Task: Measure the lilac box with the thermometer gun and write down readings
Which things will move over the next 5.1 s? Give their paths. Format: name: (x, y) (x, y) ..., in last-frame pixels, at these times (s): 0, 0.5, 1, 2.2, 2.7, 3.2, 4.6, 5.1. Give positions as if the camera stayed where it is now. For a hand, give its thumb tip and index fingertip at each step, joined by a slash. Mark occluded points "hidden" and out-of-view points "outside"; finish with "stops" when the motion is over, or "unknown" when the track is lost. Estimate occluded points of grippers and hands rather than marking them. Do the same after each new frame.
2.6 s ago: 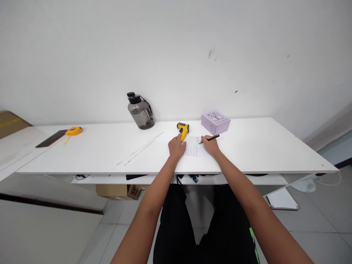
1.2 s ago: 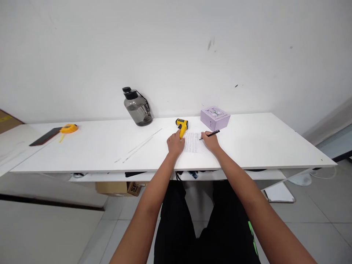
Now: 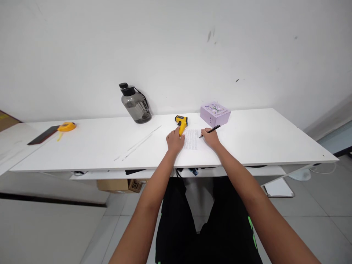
yellow and black thermometer gun: (182, 122) (182, 122) (182, 122) (181, 122) (177, 122) (177, 123) (175, 113) (176, 115)
lilac box: (215, 114) (215, 114) (215, 114) (214, 112) (213, 112) (214, 112) (213, 104) (215, 105)
black pen: (210, 131) (209, 132) (204, 135) (188, 134) stops
left hand: (182, 135)/(179, 127) (183, 135)/(179, 127) (183, 135)/(179, 127) (186, 126)/(177, 119) (181, 125)/(175, 125) (182, 127)/(174, 125) (175, 114)/(179, 114) (178, 118)/(179, 115)
right hand: (202, 131)/(203, 136) (201, 126)/(200, 133) (201, 132)/(199, 128) (208, 121)/(211, 114) (210, 122)/(226, 112) (209, 122)/(229, 112) (225, 110)/(218, 110) (224, 111)/(214, 113)

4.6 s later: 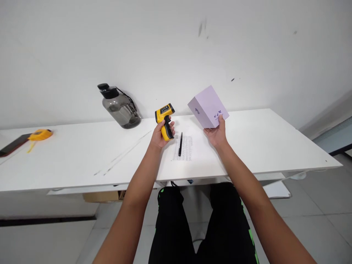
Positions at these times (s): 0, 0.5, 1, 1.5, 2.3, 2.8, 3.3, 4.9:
yellow and black thermometer gun: (164, 118) (166, 121) (175, 124) (175, 126) (175, 125) (175, 125) (175, 125) (167, 122)
lilac box: (208, 107) (211, 108) (197, 111) (197, 113) (197, 113) (197, 113) (197, 114) hidden
left hand: (166, 119)/(170, 119) (170, 123)/(171, 120) (180, 128)/(181, 123) (180, 129)/(181, 124) (181, 130)/(181, 125) (181, 130)/(181, 125) (181, 129)/(181, 125) (174, 126)/(170, 127)
right hand: (221, 114)/(214, 113) (220, 115)/(209, 116) (200, 123)/(203, 121) stops

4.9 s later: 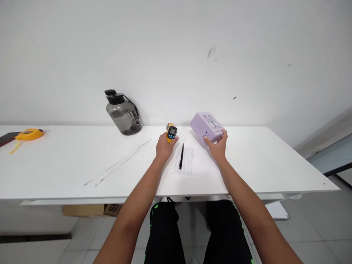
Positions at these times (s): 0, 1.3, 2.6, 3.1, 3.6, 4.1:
yellow and black thermometer gun: (171, 133) (171, 132) (171, 131) (162, 127) (168, 127) (166, 127)
black pen: (181, 156) (181, 156) (194, 141) (206, 154) (202, 151) (202, 152)
left hand: (177, 137)/(172, 138) (177, 134)/(172, 139) (175, 133)/(171, 134) (164, 129)/(165, 132) (170, 131)/(169, 130) (166, 131)/(166, 131)

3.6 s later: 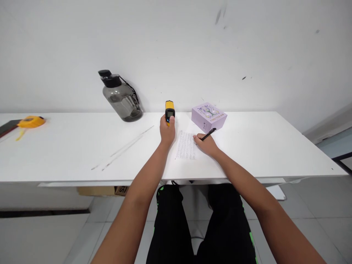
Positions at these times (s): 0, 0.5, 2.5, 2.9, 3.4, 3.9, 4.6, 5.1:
black pen: (207, 136) (207, 136) (207, 134) (206, 133) (212, 135) (202, 144) (189, 136) (191, 135)
right hand: (194, 136)/(200, 143) (194, 137)/(201, 143) (197, 136)/(204, 141) (197, 136)/(203, 142) (198, 130)/(202, 139) (198, 137)/(194, 134) (201, 136)/(198, 132) (206, 126)/(219, 114)

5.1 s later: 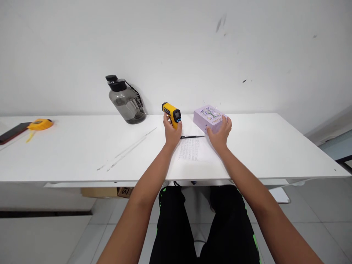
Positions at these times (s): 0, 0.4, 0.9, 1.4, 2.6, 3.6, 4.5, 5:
yellow and black thermometer gun: (172, 114) (173, 113) (173, 116) hidden (183, 124) stops
lilac box: (210, 119) (211, 119) (213, 121) (220, 112) (205, 115) stops
left hand: (181, 122)/(167, 112) (180, 119)/(168, 111) (183, 119)/(176, 121) unknown
right hand: (208, 128)/(221, 116) (206, 127)/(228, 115) (213, 123)/(231, 115) (237, 117)/(226, 114) (214, 121)/(208, 122) (212, 121)/(205, 123) (211, 123)/(203, 125) (210, 123)/(203, 126)

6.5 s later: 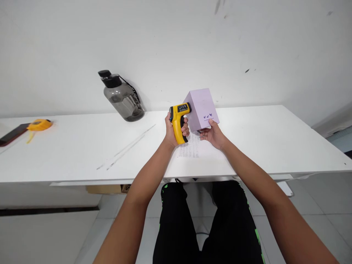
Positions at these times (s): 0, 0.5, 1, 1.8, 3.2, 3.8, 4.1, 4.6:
yellow and black thermometer gun: (178, 118) (177, 117) (177, 118) (177, 118) (174, 113) (166, 112) (172, 114) (185, 124)
lilac box: (201, 109) (201, 109) (200, 110) (200, 110) (225, 105) (218, 113) stops
left hand: (168, 111)/(185, 121) (166, 112)/(183, 120) (166, 112)/(182, 120) (167, 111)/(182, 120) (181, 118)/(176, 118) (175, 114)/(166, 115) (181, 117)/(172, 119) (186, 115)/(190, 122)
right hand: (209, 118)/(202, 122) (208, 119)/(201, 123) (207, 119)/(201, 124) (205, 118)/(200, 124) (221, 116)/(240, 109) (210, 123)/(225, 112) (211, 123)/(226, 113) (210, 121)/(214, 112)

